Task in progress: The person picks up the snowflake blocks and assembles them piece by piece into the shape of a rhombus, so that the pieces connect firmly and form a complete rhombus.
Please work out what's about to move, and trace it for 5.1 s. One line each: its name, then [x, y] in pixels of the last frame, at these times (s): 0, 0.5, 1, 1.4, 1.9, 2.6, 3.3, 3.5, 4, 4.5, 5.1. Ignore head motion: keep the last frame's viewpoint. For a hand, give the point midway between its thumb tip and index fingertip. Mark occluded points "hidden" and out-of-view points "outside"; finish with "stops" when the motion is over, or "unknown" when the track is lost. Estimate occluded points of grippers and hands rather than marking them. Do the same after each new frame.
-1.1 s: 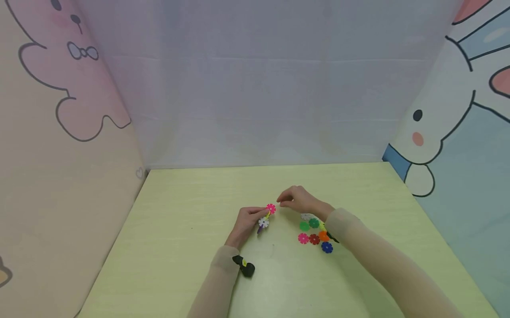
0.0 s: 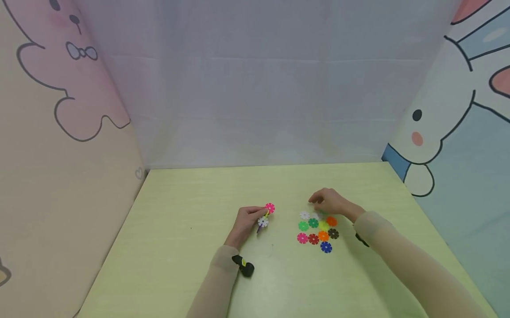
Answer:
light green snowflake block: hidden [322, 209] [325, 209] [325, 207] [317, 204] [297, 204] [284, 206] [282, 206] [277, 207] stops
right hand: [311, 205] [319, 210] [323, 209] [324, 207] [316, 201] [297, 203] [285, 205] [282, 206] [276, 207] stops

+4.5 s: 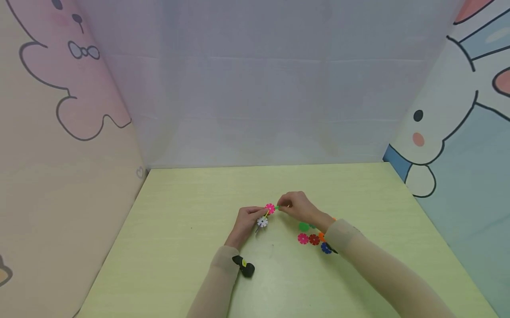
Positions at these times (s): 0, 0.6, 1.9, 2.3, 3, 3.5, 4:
right hand: [276, 209] [275, 209] [272, 207] [271, 208] [272, 207] [285, 205] [296, 207]

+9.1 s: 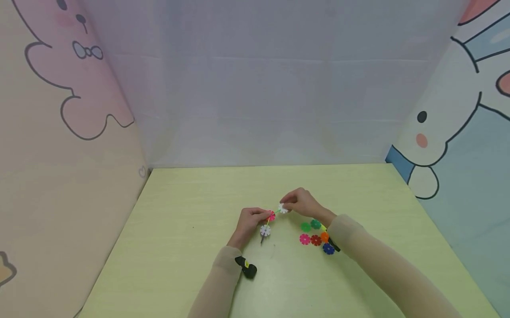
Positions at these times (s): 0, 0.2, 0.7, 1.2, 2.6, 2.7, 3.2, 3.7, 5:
white snowflake block: [283, 208] [282, 208] [281, 209] [280, 209] [274, 211] stops
right hand: [280, 205] [280, 205] [279, 205] [278, 205] [270, 206] [271, 205] [288, 203] [311, 207] [333, 216]

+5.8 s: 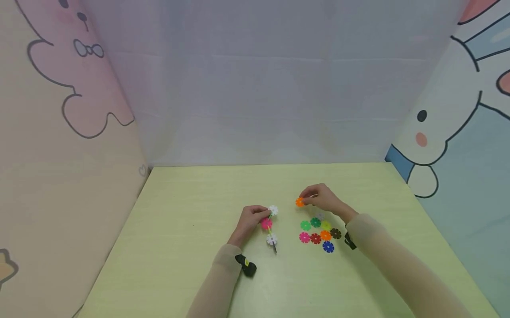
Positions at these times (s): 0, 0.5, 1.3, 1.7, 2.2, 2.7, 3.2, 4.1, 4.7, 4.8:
orange snowflake block: [300, 202] [286, 204] [280, 205] [278, 205] [278, 206] [275, 206] stops
right hand: [300, 200] [285, 201] [279, 202] [277, 203] [277, 205] [274, 206] [273, 205] [281, 203] [301, 207] [306, 208]

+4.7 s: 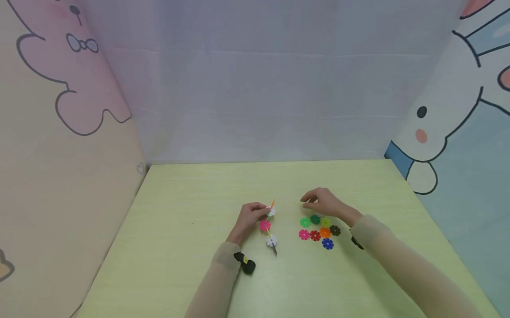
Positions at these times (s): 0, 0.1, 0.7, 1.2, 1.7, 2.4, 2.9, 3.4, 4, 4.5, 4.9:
yellow snowflake block: [325, 223] [325, 223] [325, 223] [325, 222] [327, 220] [330, 217] [315, 201] [296, 194] [280, 195] [278, 196] [276, 198]
right hand: [301, 204] [305, 206] [322, 219] [323, 223] [323, 221] [326, 212] [313, 198] [295, 193] [281, 193] [278, 194] [277, 196]

